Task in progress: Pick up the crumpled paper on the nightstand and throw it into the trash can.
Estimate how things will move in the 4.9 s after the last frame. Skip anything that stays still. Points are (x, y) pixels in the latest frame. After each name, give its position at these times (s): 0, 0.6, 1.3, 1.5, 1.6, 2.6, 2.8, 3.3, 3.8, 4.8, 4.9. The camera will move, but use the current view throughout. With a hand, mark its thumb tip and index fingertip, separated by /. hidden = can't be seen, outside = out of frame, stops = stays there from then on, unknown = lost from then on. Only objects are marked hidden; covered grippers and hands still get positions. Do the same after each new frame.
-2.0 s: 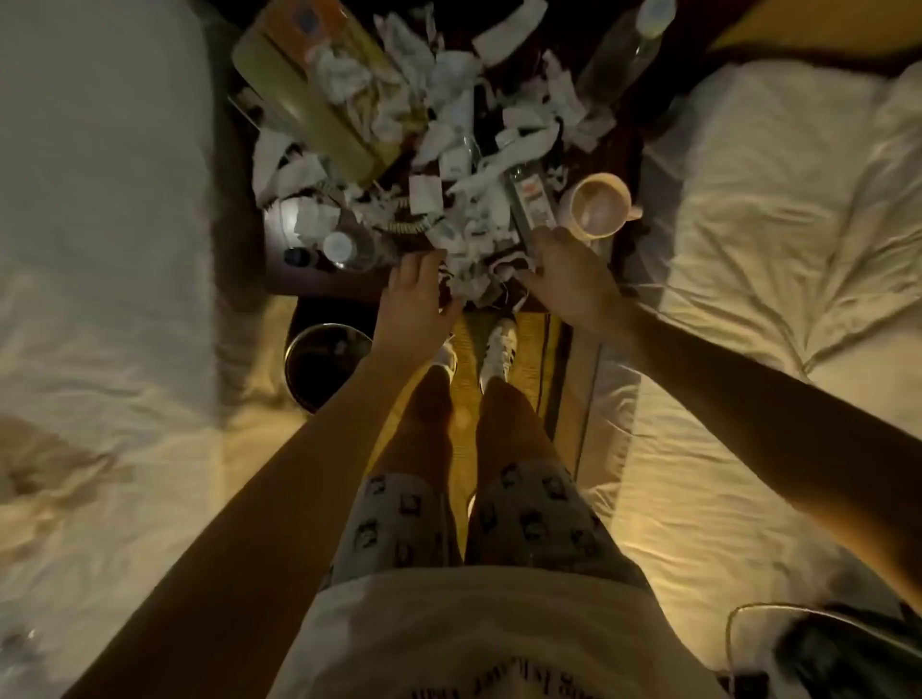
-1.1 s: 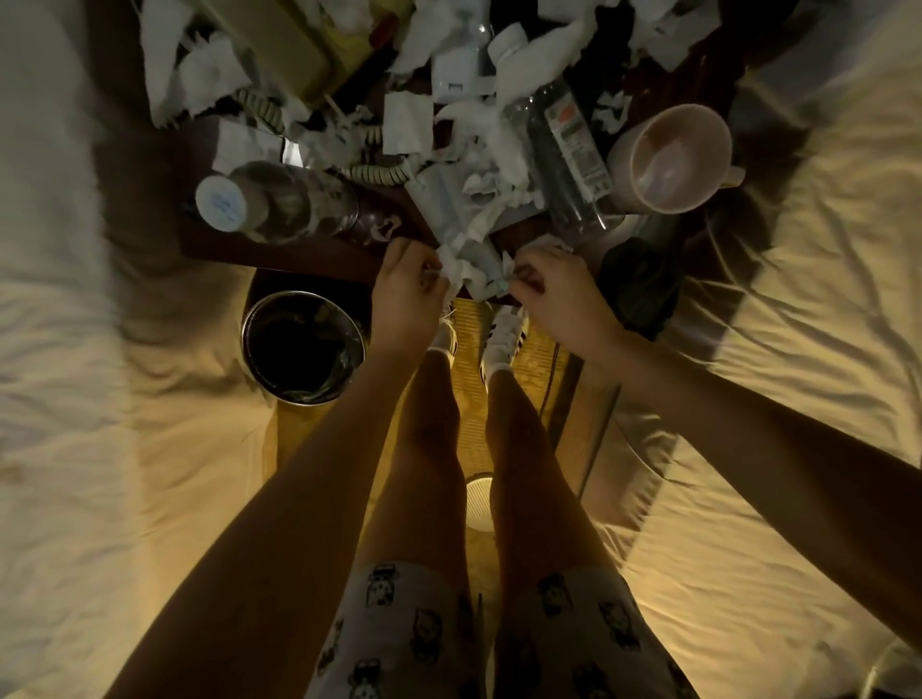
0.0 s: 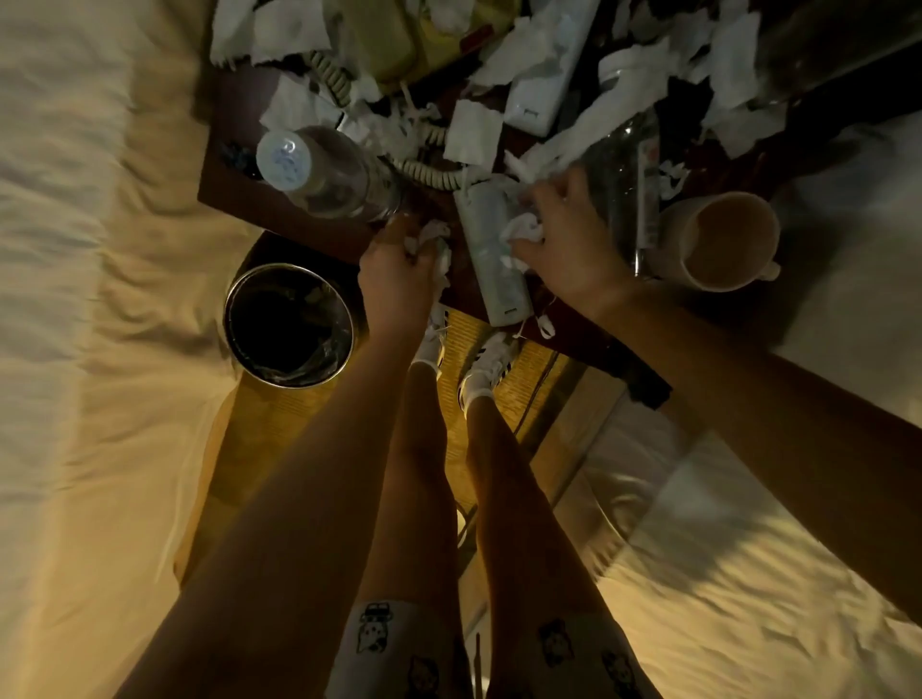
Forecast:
crumpled white paper scraps: (434, 248) (457, 214) (479, 149) (478, 155) (476, 159) (227, 365) (236, 373) (296, 340) (328, 327) stops
bunch of white paper strips: (521, 233) (545, 192) (563, 104) (583, 109) (592, 146) (231, 378) (226, 386) (279, 340) (287, 357) hidden hidden
left hand: (432, 241)/(419, 227) (464, 197)/(446, 184) (487, 155)/(469, 113) (473, 154)/(468, 139) (470, 159)/(466, 154) (196, 374)/(185, 387) (196, 383)/(191, 395) (265, 367)/(259, 359) (255, 362)/(242, 340) (434, 341)/(425, 318) (431, 335)/(423, 314)
right hand: (512, 238)/(521, 202) (547, 207)/(547, 203) (562, 125)/(567, 127) (599, 121)/(596, 95) (609, 130)/(592, 117) (244, 363)/(251, 370) (236, 376)/(254, 378) (286, 345)/(288, 324) (312, 348)/(308, 333) (507, 335)/(539, 300) (512, 332)/(535, 312)

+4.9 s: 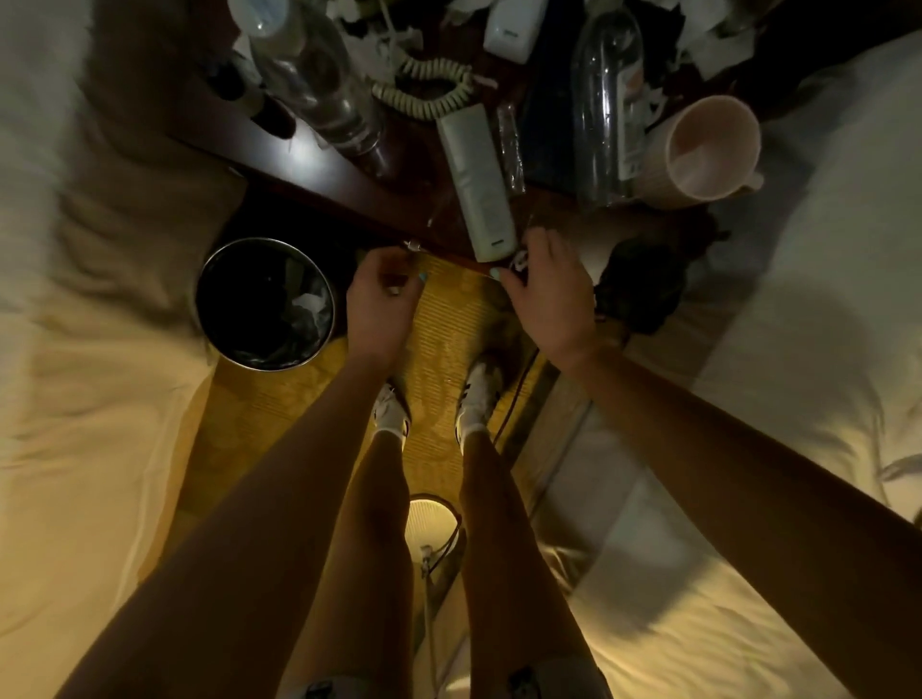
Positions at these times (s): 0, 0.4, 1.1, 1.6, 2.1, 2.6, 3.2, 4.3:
empty clear plastic bottle with white cap: (608, 104) (608, 104) (608, 104) (608, 104) (608, 104) (601, 72) outside outside
left hand: (417, 275)/(408, 255) (430, 230)/(421, 208) (477, 92)/(465, 56) (481, 86)/(471, 95) (502, 7)/(499, 6) outside outside unknown
right hand: (501, 270)/(523, 250) (539, 251)/(541, 257) (517, 162)/(503, 122) (524, 137)/(522, 139) (592, 76)/(594, 74) (575, 71)/(557, 31) outside outside

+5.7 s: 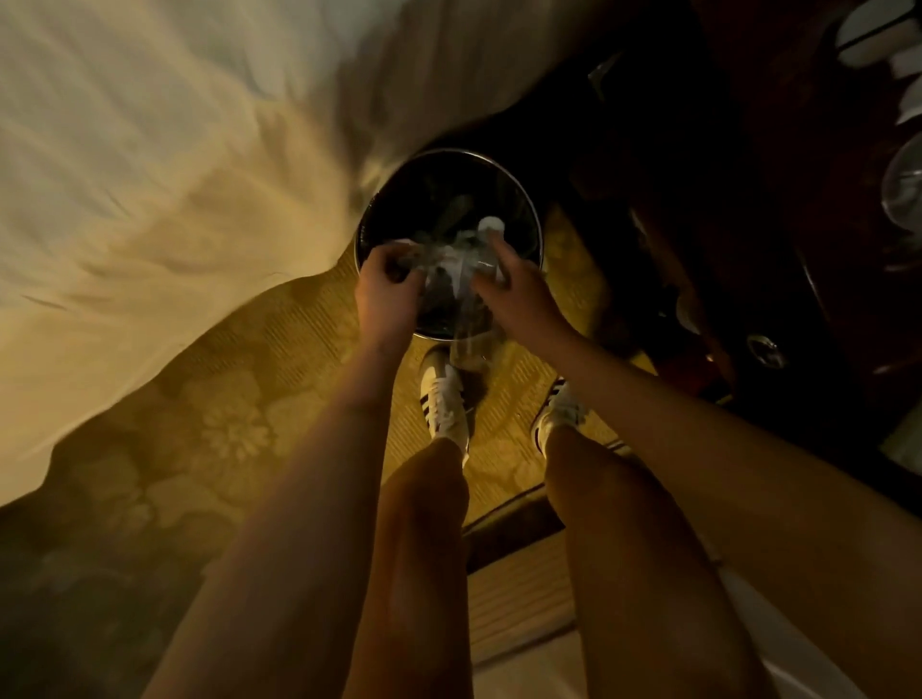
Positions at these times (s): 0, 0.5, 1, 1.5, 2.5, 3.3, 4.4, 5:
large wad of torn white tissue: (444, 270) (512, 283) hidden hidden hidden hidden hidden hidden
left hand: (420, 270)/(407, 251) (491, 228)/(486, 192) outside outside outside outside outside outside
right hand: (467, 272)/(483, 232) (581, 269)/(580, 233) unknown

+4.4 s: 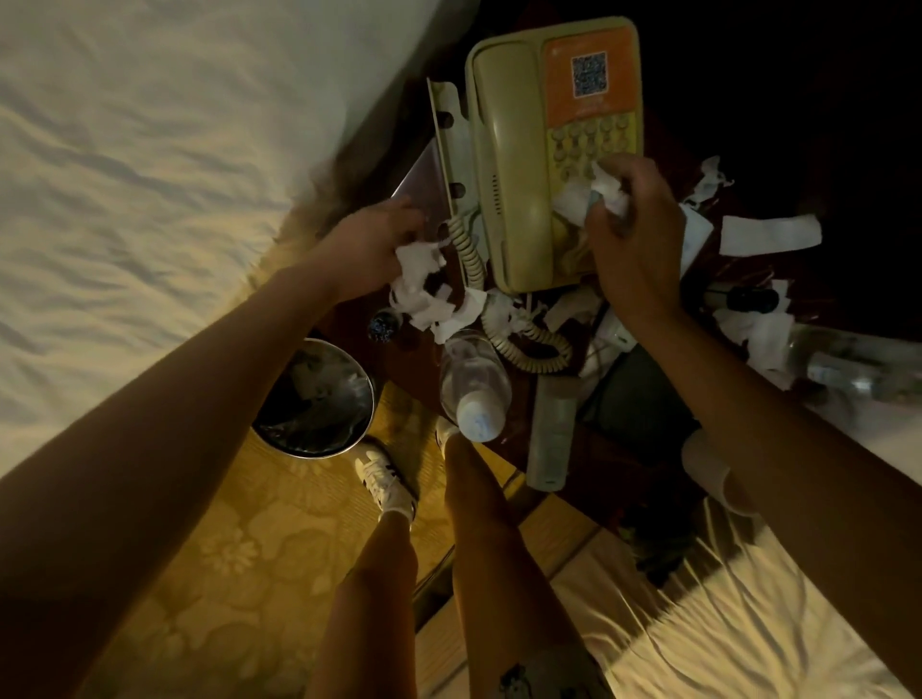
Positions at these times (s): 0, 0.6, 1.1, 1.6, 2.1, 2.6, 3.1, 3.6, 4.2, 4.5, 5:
handful of white tissue scraps: (418, 270) (420, 269) (403, 263) (399, 243) (426, 255) (425, 222) (475, 289) (496, 291) (470, 273) (472, 237) (614, 224)
crumpled white tissue bunch: (594, 195) (491, 300) (456, 309) (457, 324) (510, 307) (576, 315) (569, 342) (546, 349) (567, 341) (600, 355) (710, 412)
left hand: (407, 258)/(417, 248) (416, 277)/(426, 259) (404, 289)/(400, 226) (389, 252)/(370, 233) (422, 258)/(411, 246) (452, 250)/(435, 233) (497, 305)/(497, 279) (511, 314)/(491, 301) (500, 298)/(492, 289) (495, 272)/(501, 272) (680, 240)/(636, 263)
right hand: (603, 202)/(602, 175) (497, 287)/(484, 271) (454, 315)/(450, 285) (464, 306)/(469, 305) (521, 315)/(529, 311) (573, 329)/(584, 294) (561, 326)/(583, 350) (543, 331)/(546, 302) (571, 324)/(568, 325) (607, 347)/(613, 348) (737, 388)/(723, 397)

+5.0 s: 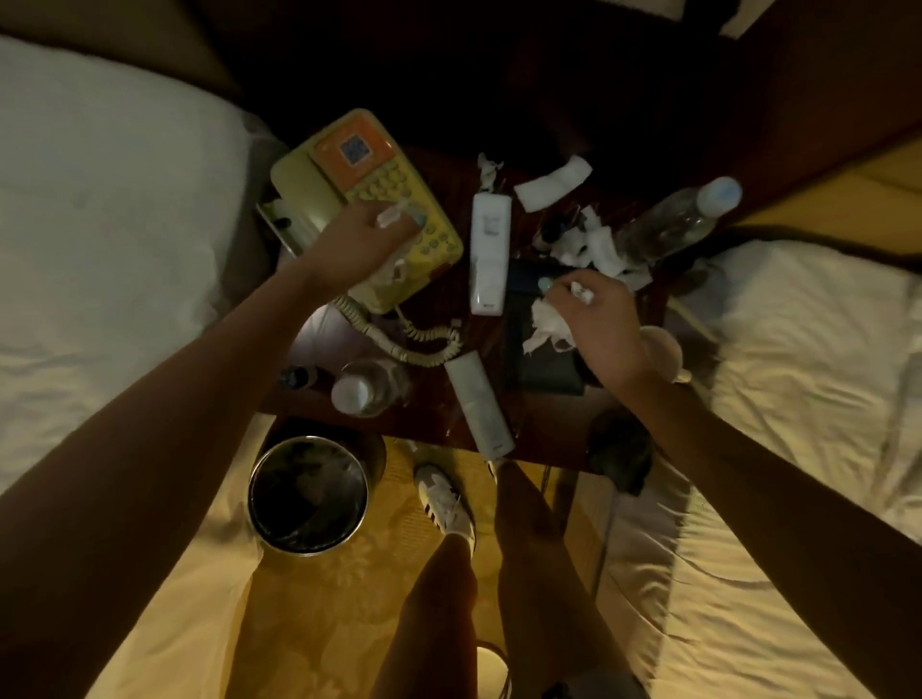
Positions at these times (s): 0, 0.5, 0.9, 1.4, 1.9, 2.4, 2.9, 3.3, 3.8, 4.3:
handful of white tissue scraps: (396, 223) (472, 158) (486, 163) (481, 160) (441, 164) (430, 257) (438, 277) (422, 284) (371, 275) (452, 266)
crumpled white tissue bunch: (555, 317) (574, 180) (552, 192) (557, 175) (550, 165) (546, 279) (600, 290) (499, 330) (467, 341) (531, 311)
left hand: (422, 209)/(418, 239) (485, 175)/(466, 163) (492, 171)/(483, 146) (481, 165)/(479, 153) (468, 179)/(455, 174) (440, 267)/(434, 233) (453, 275)/(449, 249) (434, 283)/(426, 272) (389, 272)/(386, 265) (478, 269)/(462, 262)
right hand: (550, 287)/(547, 299) (571, 155)/(568, 155) (547, 185)/(560, 173) (566, 177)/(569, 179) (555, 149)/(546, 160) (533, 251)/(541, 270) (584, 268)/(583, 261) (485, 314)/(473, 300) (460, 319)/(460, 320) (532, 283)/(534, 278)

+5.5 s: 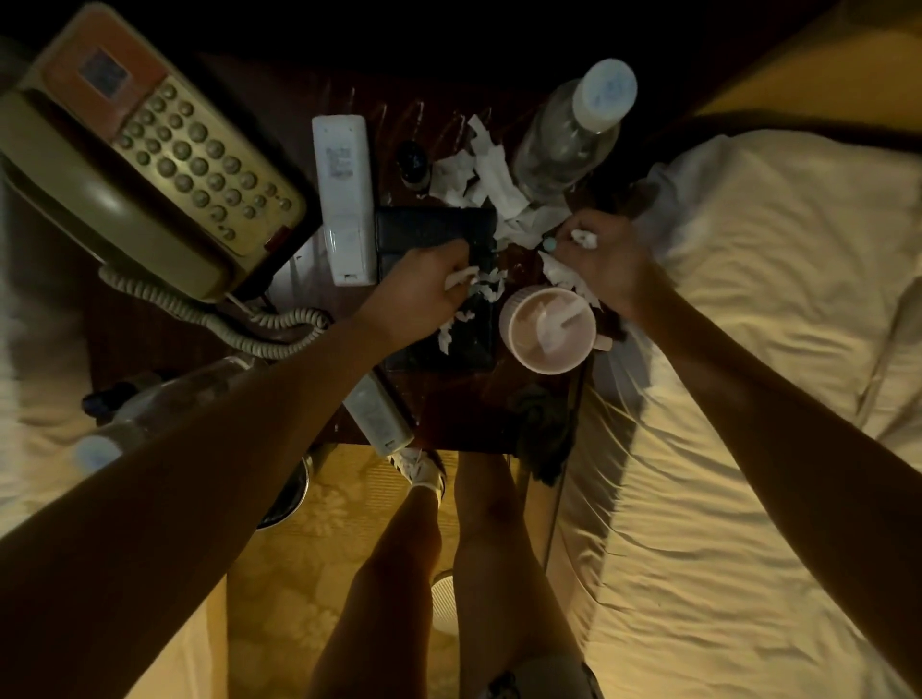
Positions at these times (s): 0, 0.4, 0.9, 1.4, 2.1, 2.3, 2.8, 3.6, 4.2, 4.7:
handful of white tissue scraps: (462, 285) (485, 284) (461, 287) (475, 210) (479, 197) (481, 210) (487, 202) (491, 233) (454, 247) (384, 368)
crumpled white tissue bunch: (569, 264) (567, 265) (571, 266) (550, 255) (571, 255) (580, 259) (545, 262) (598, 245) (601, 252) (497, 361)
left hand: (464, 283)/(460, 281) (488, 297)/(494, 253) (467, 283)/(462, 280) (487, 213)/(467, 197) (476, 189)/(466, 189) (466, 225)/(466, 228) (493, 223)/(473, 182) (476, 218)/(463, 189) (449, 231)/(438, 249) (389, 350)/(375, 372)
right hand: (553, 242)/(555, 244) (558, 246)/(554, 245) (562, 247)/(556, 248) (531, 235)/(535, 217) (572, 235)/(580, 239) (583, 237)/(587, 225) (540, 261)/(550, 235) (616, 215)/(594, 207) (598, 199)/(615, 228) (470, 294)/(505, 338)

